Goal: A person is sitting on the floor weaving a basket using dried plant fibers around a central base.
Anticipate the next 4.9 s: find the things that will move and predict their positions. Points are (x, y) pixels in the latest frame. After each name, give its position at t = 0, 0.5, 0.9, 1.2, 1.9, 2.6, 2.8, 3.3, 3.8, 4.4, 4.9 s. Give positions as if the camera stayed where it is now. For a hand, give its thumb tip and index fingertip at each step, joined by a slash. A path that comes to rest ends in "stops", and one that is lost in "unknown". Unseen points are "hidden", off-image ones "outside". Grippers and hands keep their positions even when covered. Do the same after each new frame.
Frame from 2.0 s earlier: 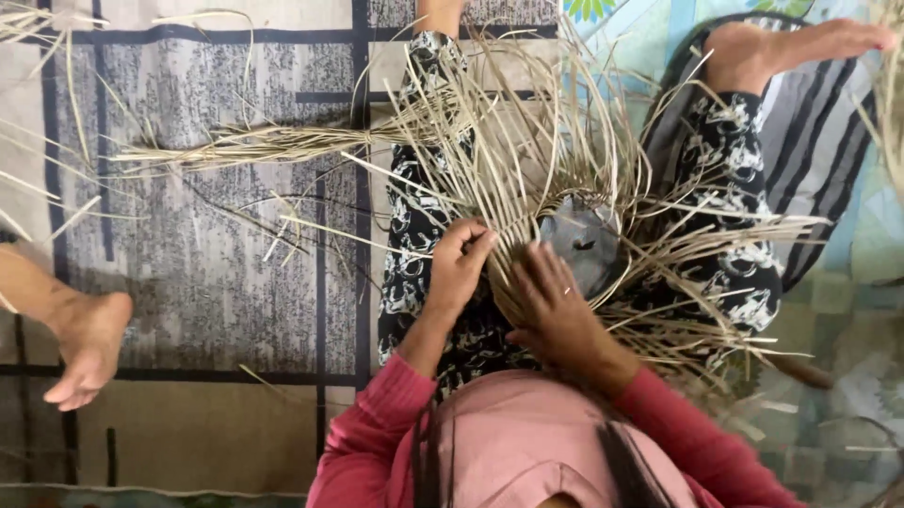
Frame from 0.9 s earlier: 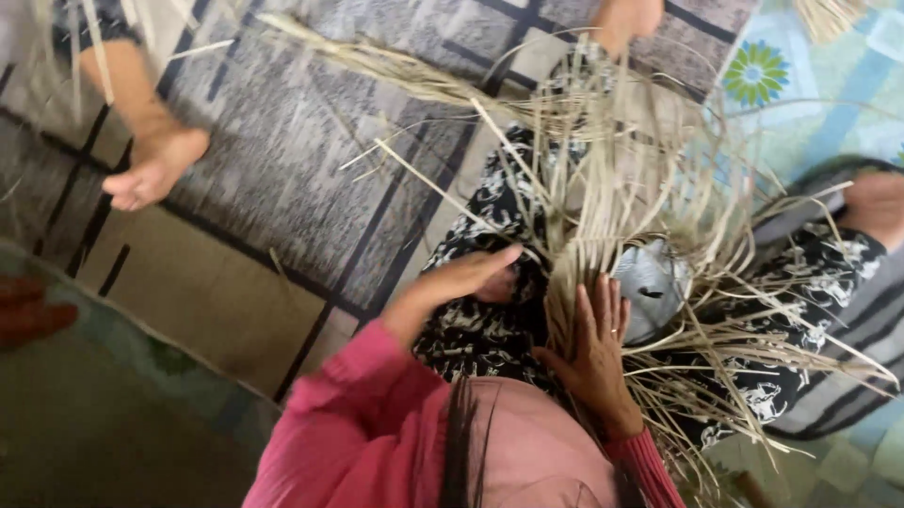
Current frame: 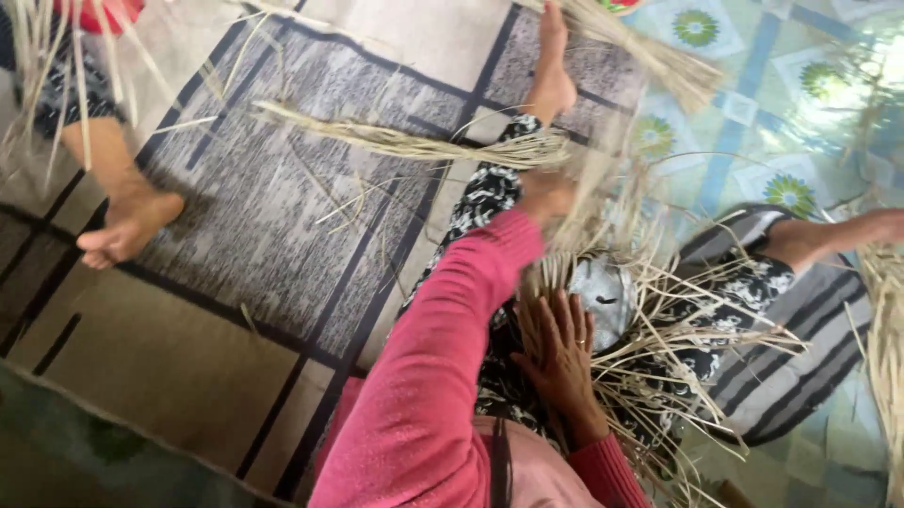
long thin fiber strand: hidden (434, 136) (470, 99) (441, 43) (250, 298) (314, 232) stops
short fiber strand: hidden hidden hidden hidden hidden hidden (245, 320) (296, 349) (309, 214) (315, 174) hidden
left hand: (578, 180)/(563, 179) (456, 119)/(453, 112) (460, 107)/(462, 115) (439, 50)/(439, 56) (239, 278)/(241, 284) (382, 295)/(365, 285) (308, 342)/(296, 326) (294, 347)/(301, 351) (286, 188)/(283, 189) (343, 203)/(343, 189) (471, 164)/(482, 149)
right hand: (508, 357)/(541, 299) (521, 348)/(547, 294) (519, 348)/(543, 295) (517, 354)/(546, 301) (510, 385)/(508, 356) (556, 414)/(558, 390) (574, 408)/(580, 391) (585, 405)/(590, 388) (596, 410)/(598, 393) (593, 411)/(595, 384) (586, 412)/(587, 387)

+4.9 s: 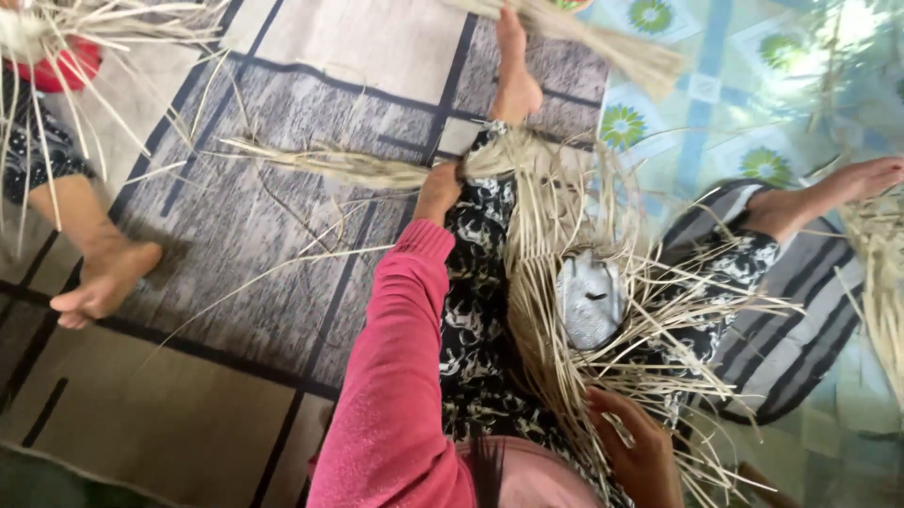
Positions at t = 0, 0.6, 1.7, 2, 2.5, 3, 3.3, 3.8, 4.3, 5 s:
small bundle of dried fibers: (388, 172) (303, 32) (410, 195) (398, 254) (379, 254) stops
long pale fiber strip: hidden hidden (765, 374) (701, 365) (625, 354) (608, 339) (579, 306) (638, 419) (602, 342) (552, 303)
left hand: (447, 178)/(457, 162) (340, 70)/(358, 89) (393, 215)/(411, 204) (424, 287)/(442, 257) (603, 377)/(619, 351) (465, 323)/(478, 316) (293, 259)/(299, 256) (542, 401)/(548, 398) (319, 235)/(338, 231) (525, 307)/(527, 304)
right hand: (591, 419)/(588, 393) (576, 438)/(569, 409) (897, 492)/(866, 478) (841, 334)/(820, 325) (621, 375)/(608, 377) (758, 389)/(740, 372) outside (859, 430)/(838, 418) (837, 322)/(817, 353) (578, 305)/(571, 300)

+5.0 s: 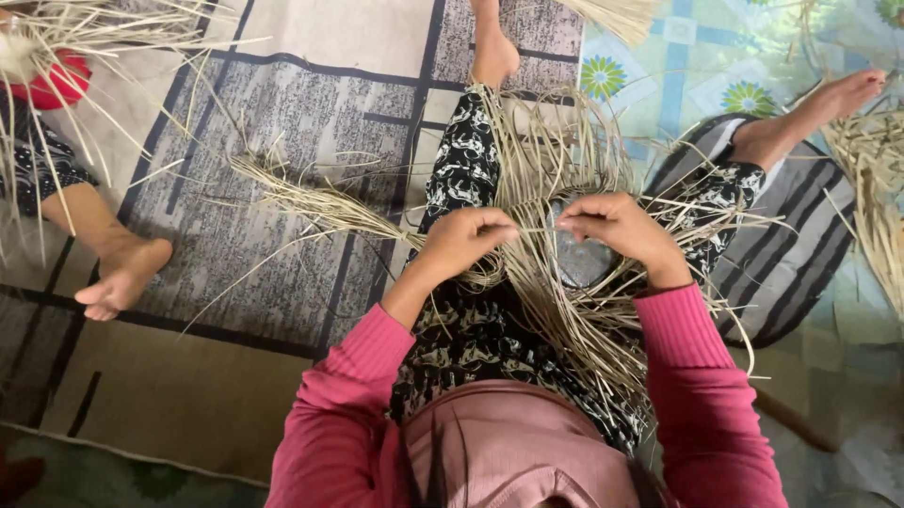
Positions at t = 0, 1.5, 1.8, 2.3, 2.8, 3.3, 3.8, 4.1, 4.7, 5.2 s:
long pale fiber strip: (537, 230) (436, 220) (421, 236) (423, 240) (434, 235) (433, 233) (484, 216) (478, 217) (521, 201) (439, 224)
left hand: (511, 236)/(513, 234) (358, 243)/(360, 247) (331, 269)/(334, 274) (311, 283)/(313, 289) (328, 274)/(331, 278) (313, 279)/(317, 282) (404, 213)/(441, 190) (323, 119)/(371, 37) (506, 209)/(499, 214) (505, 205)/(499, 216)
right hand: (561, 229)/(554, 226) (536, 203)/(541, 199) (538, 209)/(543, 212) (538, 206)/(544, 210) (541, 201)/(543, 197) (541, 203)/(543, 198) (542, 205)/(544, 199) (545, 201)/(549, 209) (542, 205)/(543, 202) (540, 206)/(542, 201)

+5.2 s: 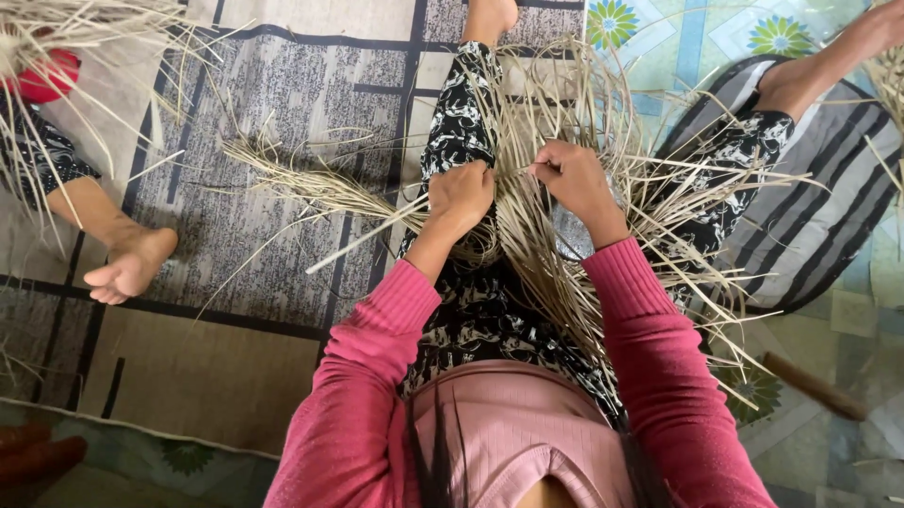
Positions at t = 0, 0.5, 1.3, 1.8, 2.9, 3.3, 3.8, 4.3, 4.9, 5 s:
long pale fiber strip: (424, 202) (421, 206) (424, 205) (426, 192) (427, 169) (426, 178) (432, 165) (432, 174) (437, 169) (437, 166)
left hand: (491, 176)/(487, 189) (500, 183)/(501, 192) (501, 179)/(500, 182) (502, 171)/(500, 174) (497, 158)/(498, 160) (496, 163)/(496, 167) (505, 159)/(508, 155) (499, 163)/(505, 165) (503, 155)/(509, 160) (508, 154)/(510, 158)
right hand: (530, 175)/(531, 170) (532, 173)/(532, 168) (537, 169)/(536, 166) (572, 154)/(573, 140) (565, 54)/(535, 79) (499, 146)/(497, 140) (500, 153)/(503, 141) (510, 170)/(505, 161) (516, 152)/(509, 144) (514, 141)/(510, 136)

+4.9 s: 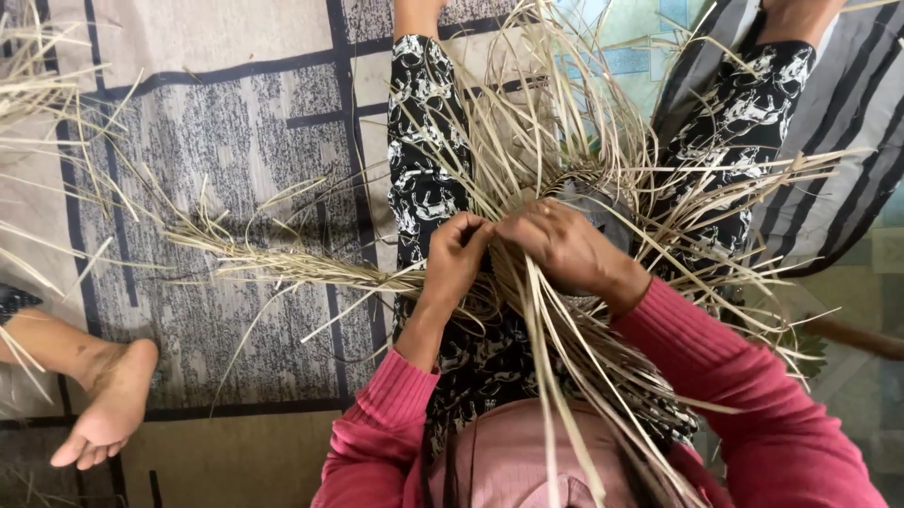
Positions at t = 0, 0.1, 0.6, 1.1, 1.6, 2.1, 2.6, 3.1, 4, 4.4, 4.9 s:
partly woven basket around a gray base: (582, 237) (579, 243) (568, 245) stops
left hand: (489, 228)/(497, 231) (495, 231)/(499, 234) (509, 227)/(504, 234) (510, 215)/(509, 226) (515, 218)/(512, 228) (507, 212)/(513, 218) (524, 214)/(520, 222) (511, 212)/(517, 215) (516, 213)/(524, 219) (513, 217)/(522, 198) (515, 207)/(521, 212)
right hand: (505, 233)/(495, 227) (499, 216)/(492, 212) (493, 230)/(514, 206) (502, 223)/(528, 226) (486, 218)/(505, 196) (504, 231)/(522, 212) (493, 206)/(507, 199) (506, 223)/(512, 204) (510, 204)/(518, 197) (518, 209)/(524, 201) (531, 218)/(527, 220)

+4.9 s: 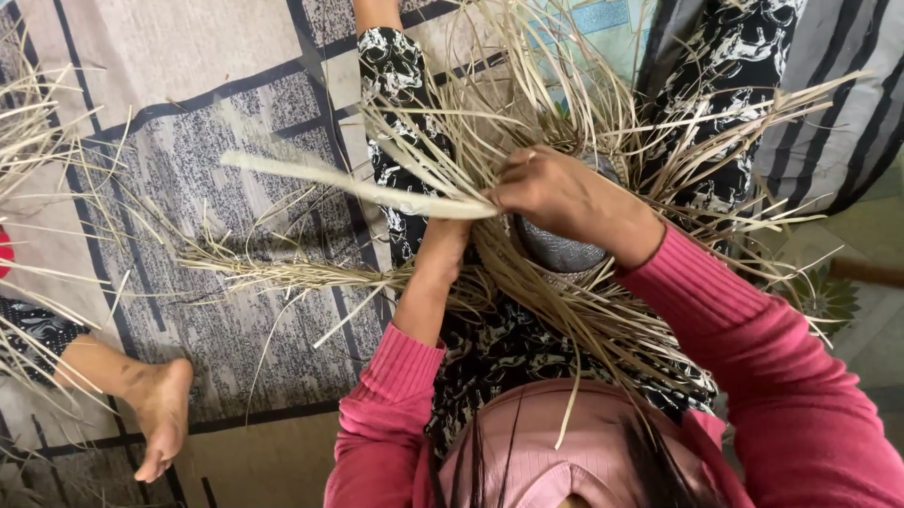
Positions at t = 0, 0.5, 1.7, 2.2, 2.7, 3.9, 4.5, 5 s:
left hand: (489, 194)/(497, 198) (492, 197)/(500, 201) (494, 189)/(502, 191) (498, 192)/(505, 185) (500, 179)/(504, 171) (487, 188)/(484, 182) (503, 193)/(499, 191) (500, 182)/(503, 174)
right hand: (504, 203)/(499, 206) (509, 209)/(498, 213) (503, 195)/(508, 207) (489, 180)/(502, 177) (492, 172)/(490, 170) (504, 197)/(506, 207) (502, 220)/(499, 205) (485, 170)/(480, 171)

